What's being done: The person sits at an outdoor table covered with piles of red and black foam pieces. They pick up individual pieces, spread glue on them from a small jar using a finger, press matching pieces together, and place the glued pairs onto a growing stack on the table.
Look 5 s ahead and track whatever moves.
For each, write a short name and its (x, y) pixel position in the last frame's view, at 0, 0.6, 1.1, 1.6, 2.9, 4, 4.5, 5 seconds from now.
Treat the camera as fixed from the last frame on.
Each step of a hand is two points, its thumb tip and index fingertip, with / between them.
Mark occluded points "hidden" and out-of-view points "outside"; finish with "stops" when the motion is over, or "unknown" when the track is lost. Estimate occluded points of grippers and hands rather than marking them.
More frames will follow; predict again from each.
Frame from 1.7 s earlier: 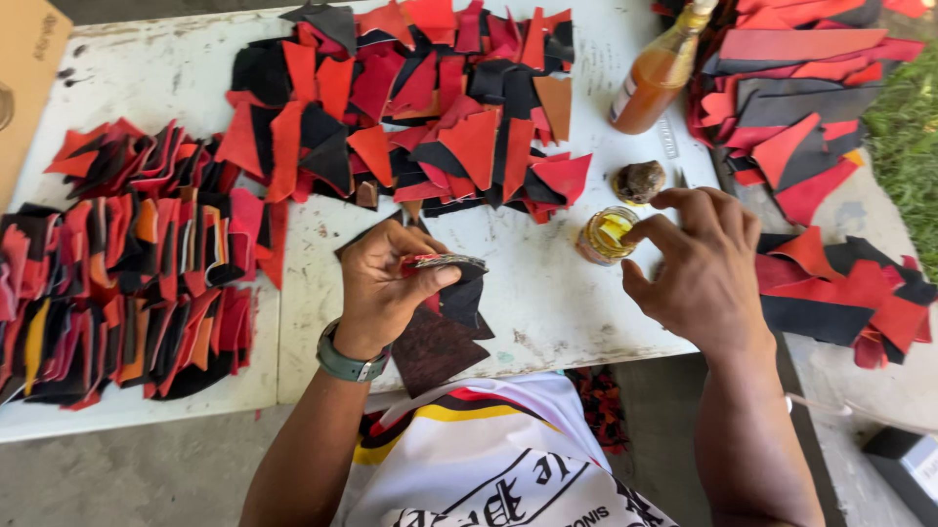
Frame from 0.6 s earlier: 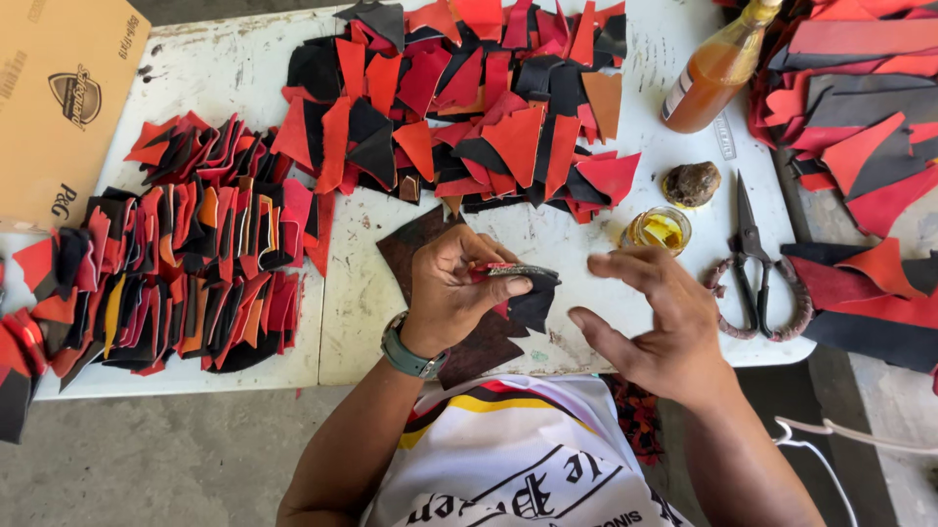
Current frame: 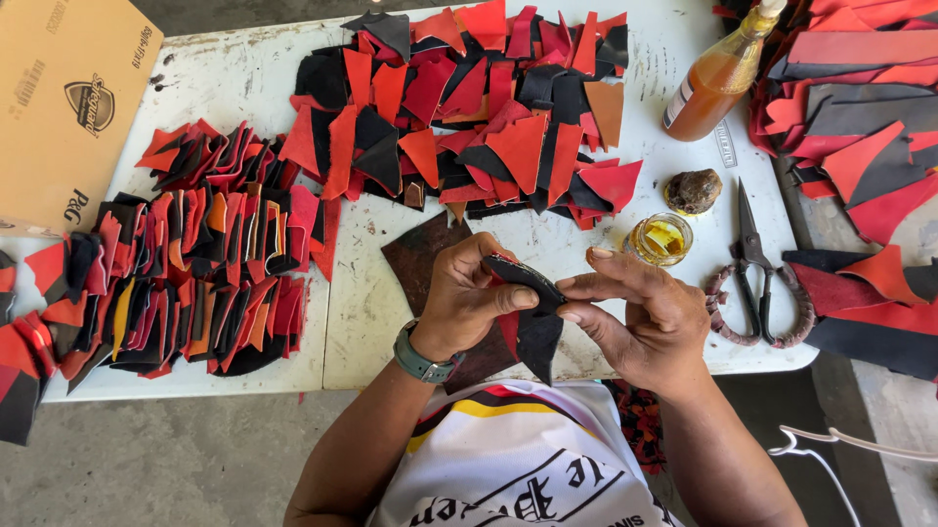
black and red glued foam piece: (531, 305) (512, 292) (514, 297) (509, 290) (370, 216) (440, 142) stops
left hand: (532, 297)/(512, 276) (517, 294)/(489, 286) (516, 292)/(491, 293) (513, 290)/(481, 286) (384, 205)/(364, 197) (465, 227)/(450, 202) (385, 338)/(366, 321) (247, 320)/(228, 312)
right hand: (564, 314)/(593, 256) (555, 351)/(569, 292) (547, 361)/(556, 292) (589, 330)/(601, 270) (698, 185)/(745, 113) (714, 177)/(735, 147) unknown

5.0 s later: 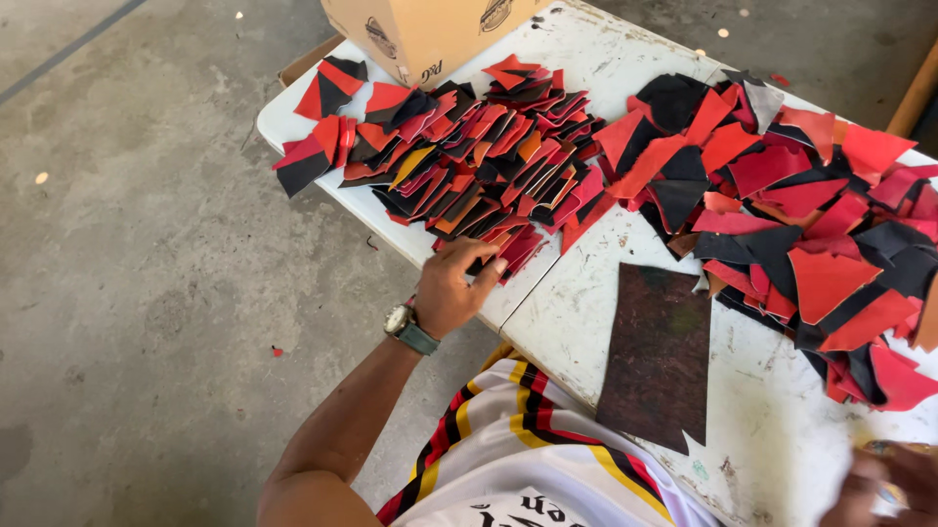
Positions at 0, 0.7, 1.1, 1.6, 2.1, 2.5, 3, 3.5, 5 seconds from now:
black, red and crimson foam patchwork: (312, 149) (312, 149) (312, 149) (298, 132) (295, 125) (247, 96) (608, 313) (735, 329) (704, 319)
left hand: (502, 262)/(495, 247) (511, 288)/(505, 271) (316, 191)/(311, 177) (319, 151)/(294, 143) (289, 132)/(287, 134) (222, 107)/(225, 108) (588, 288)/(588, 294) (754, 388)/(766, 322) (740, 360)/(750, 355)
right hand: (871, 451)/outside (704, 390)/(752, 365) (690, 386)/(733, 364) (668, 375)/(714, 349) (662, 377)/(708, 350) (663, 374)/(712, 347) (665, 348)/(777, 284) (822, 371)/(893, 352) (769, 380)/(877, 369)

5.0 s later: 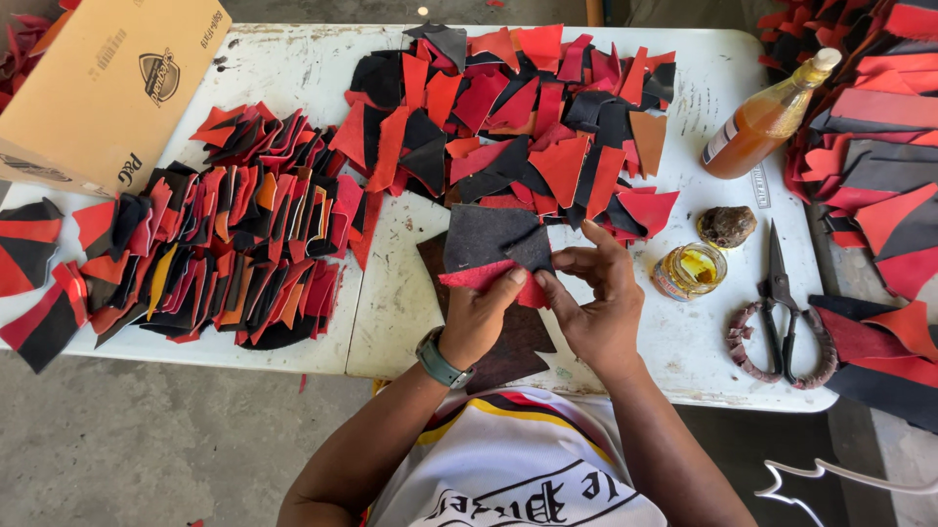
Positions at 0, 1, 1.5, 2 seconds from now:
black, red and crimson foam patchwork: (494, 252) (508, 242) (494, 243) (528, 235)
left hand: (517, 274)/(523, 264) (522, 272)/(520, 251) (510, 280)/(507, 255) (541, 256)/(548, 234)
right hand: (540, 277)/(587, 227) (617, 282)/(669, 228) (677, 309)/(689, 262) (737, 333)/(753, 276)

